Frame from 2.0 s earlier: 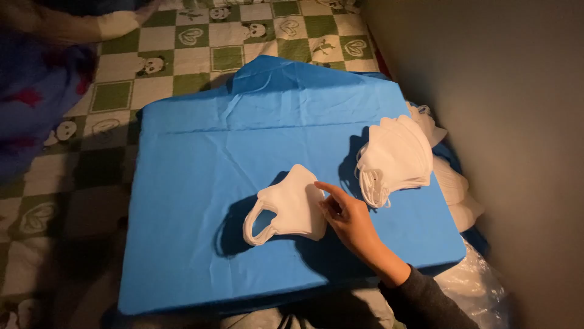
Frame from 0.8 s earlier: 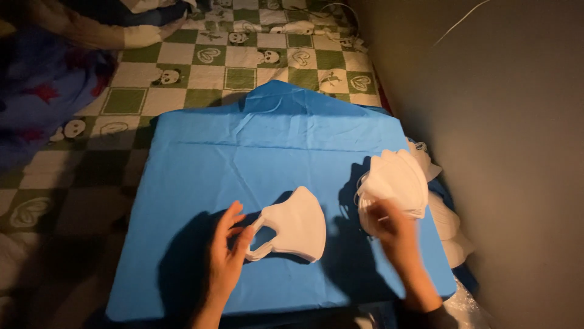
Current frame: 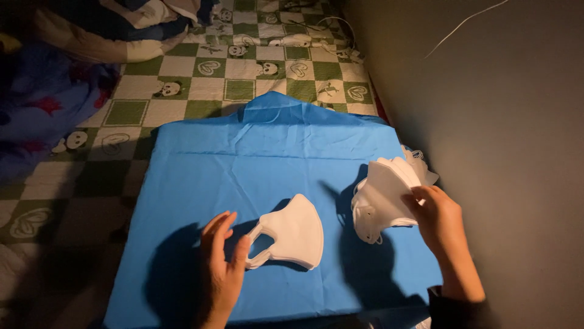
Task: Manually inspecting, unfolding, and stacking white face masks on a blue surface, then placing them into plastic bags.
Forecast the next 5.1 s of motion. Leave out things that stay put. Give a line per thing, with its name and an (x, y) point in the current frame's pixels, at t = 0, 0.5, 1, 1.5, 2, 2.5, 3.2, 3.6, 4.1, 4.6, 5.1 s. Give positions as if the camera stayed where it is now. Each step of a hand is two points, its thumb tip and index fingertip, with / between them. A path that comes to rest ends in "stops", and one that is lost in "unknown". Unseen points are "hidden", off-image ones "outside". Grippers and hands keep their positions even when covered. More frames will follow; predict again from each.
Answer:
white face mask: (385, 197) (367, 213) (386, 197) (385, 192) (385, 195) (368, 241) (298, 231) (292, 232) stops
left hand: (245, 239)/(236, 217) (323, 253)/(299, 201) (268, 247)/(248, 219) (257, 251)/(245, 227) (260, 252)/(248, 228) (334, 278)/(305, 215) (256, 233)/(261, 221) (254, 237)/(255, 219) (253, 245)/(253, 226) (233, 237)/(231, 221) (228, 236)/(226, 219)
right hand: (408, 199)/(406, 203) (407, 220)/(406, 205) (413, 201)/(408, 186) (399, 197)/(404, 188) (396, 200)/(408, 175) (404, 243)/(396, 233) (332, 234)/(332, 209) (323, 236)/(318, 217) (320, 237)/(314, 225) (357, 229)/(355, 218) (397, 207)/(410, 188)

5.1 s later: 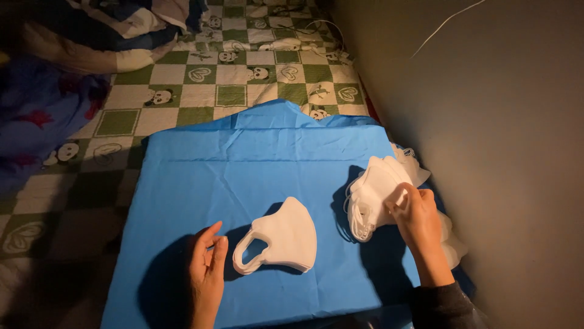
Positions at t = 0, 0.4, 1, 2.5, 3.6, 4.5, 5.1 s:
white face mask: (378, 192) (382, 196) (312, 237) (284, 236) (284, 236) (284, 236) hidden
white face mask: hidden hidden (379, 194) (379, 194) (381, 190) (378, 190) (317, 231)
left hand: (223, 241)/(220, 225) (232, 245)/(225, 227) (256, 233)/(263, 217) (246, 244)/(235, 221) (234, 242)/(225, 222) (235, 241)/(221, 218) (285, 246)/(269, 210)
right hand: (389, 205)/(402, 186) (407, 206)/(408, 206) (347, 249)/(347, 220) (326, 237)/(321, 215) (401, 194)/(406, 189) (403, 195)/(403, 184) (365, 229)/(364, 222)

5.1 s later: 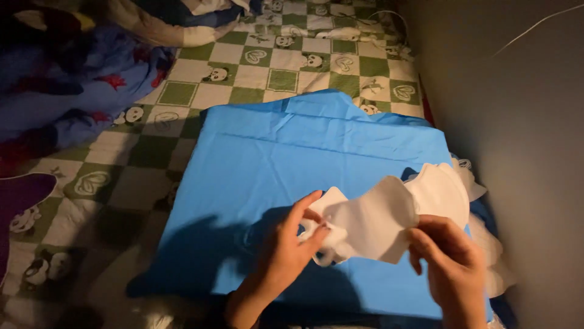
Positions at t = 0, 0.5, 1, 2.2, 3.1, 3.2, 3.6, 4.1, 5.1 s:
stack of white face masks: (327, 208) (327, 208) (325, 224) (341, 260) (333, 259) (331, 261) (335, 258) (335, 261) (327, 260)
white face mask: (370, 222) (326, 222) (323, 223) hidden hidden hidden hidden hidden hidden
left hand: (326, 233)/(315, 195) (286, 217)/(290, 204) (309, 215)/(296, 190) (321, 267)/(326, 232) (323, 270)/(324, 247) (322, 269)/(320, 245) (323, 266)/(328, 245) (333, 272)/(330, 248) (325, 269)/(321, 250)
right hand: (413, 232)/(413, 225) (358, 234)/(354, 214) (347, 235)/(361, 207) (333, 280)/(359, 237) (339, 280)/(351, 238) (338, 282)/(345, 241) (339, 282)/(353, 237) (341, 276)/(359, 236) (338, 283)/(351, 242)

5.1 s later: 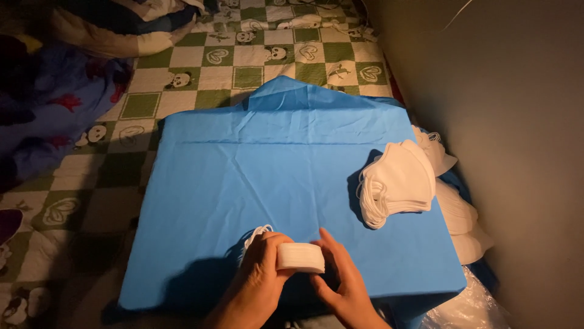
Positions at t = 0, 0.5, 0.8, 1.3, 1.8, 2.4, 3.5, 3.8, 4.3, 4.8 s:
stack of white face masks: (292, 257) (317, 248) (321, 241) (320, 245) (320, 245) (320, 245) (326, 241) (327, 241) (301, 265) (277, 254)
clear plastic bag: hidden hidden hidden hidden hidden (528, 243) (252, 204) (253, 193) (259, 195) (264, 194)
left hand: (297, 265)/(290, 246) (272, 272)/(269, 231) (292, 256)/(274, 224) (244, 248)/(245, 232) (245, 251)/(249, 239) (250, 248)/(250, 226) (260, 236)/(258, 209) (245, 216)/(257, 191) (253, 213)/(262, 204) (261, 217)/(269, 208)
right hand: (313, 276)/(321, 233) (337, 251)/(331, 225) (342, 243)/(350, 213) (476, 294)/(491, 270) (494, 311)/(499, 309) (530, 297)/(506, 265) (337, 238)/(355, 208) (334, 238)/(346, 216) (320, 261)/(313, 243) (290, 245)/(282, 230)

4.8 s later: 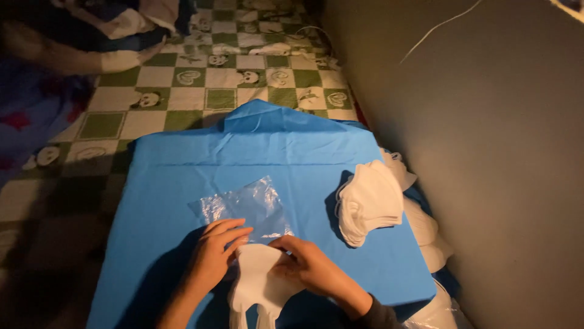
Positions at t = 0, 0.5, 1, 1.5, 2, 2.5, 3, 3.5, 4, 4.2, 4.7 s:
stack of white face masks: (260, 276) (264, 269) (265, 276) (262, 269) (254, 268) (251, 266) (253, 258) (261, 245) (251, 220) (250, 221) (241, 219)
clear plastic bag: (245, 215) (245, 212) (249, 215) (243, 216) (239, 219) (242, 218) (244, 217) (242, 218) (241, 220) (240, 221) (233, 228)
left hand: (242, 239)/(251, 229) (242, 235)/(248, 217) (251, 246)/(260, 235) (245, 260)/(202, 228) (241, 255)/(221, 230) (235, 251)/(224, 236) (231, 262)/(235, 249) (234, 267)/(231, 238) (235, 273)/(216, 237) (234, 271)/(209, 237) (215, 278)/(194, 236)
right hand: (275, 266)/(266, 251) (291, 267)/(269, 247) (280, 266)/(261, 243) (276, 257)/(267, 243) (274, 316)/(257, 242) (272, 263)/(260, 242) (275, 262)/(259, 236) (283, 242)/(245, 235) (267, 227)/(225, 210) (265, 237)/(233, 217) (265, 257)/(240, 238)

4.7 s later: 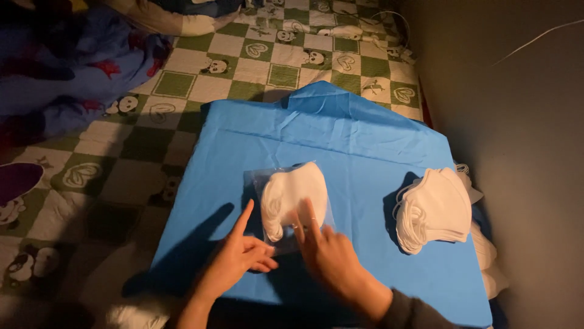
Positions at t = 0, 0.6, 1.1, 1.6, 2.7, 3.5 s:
left hand: (265, 247)/(251, 203) (296, 234)/(275, 189) (270, 227)/(268, 198) (269, 229)/(278, 206) (271, 236)/(274, 237) (267, 216)/(261, 219)
right hand: (313, 240)/(294, 216) (295, 236)/(307, 201) (304, 267)/(303, 242) (301, 251)/(307, 240) (327, 245)/(322, 241) (321, 216)/(326, 220)

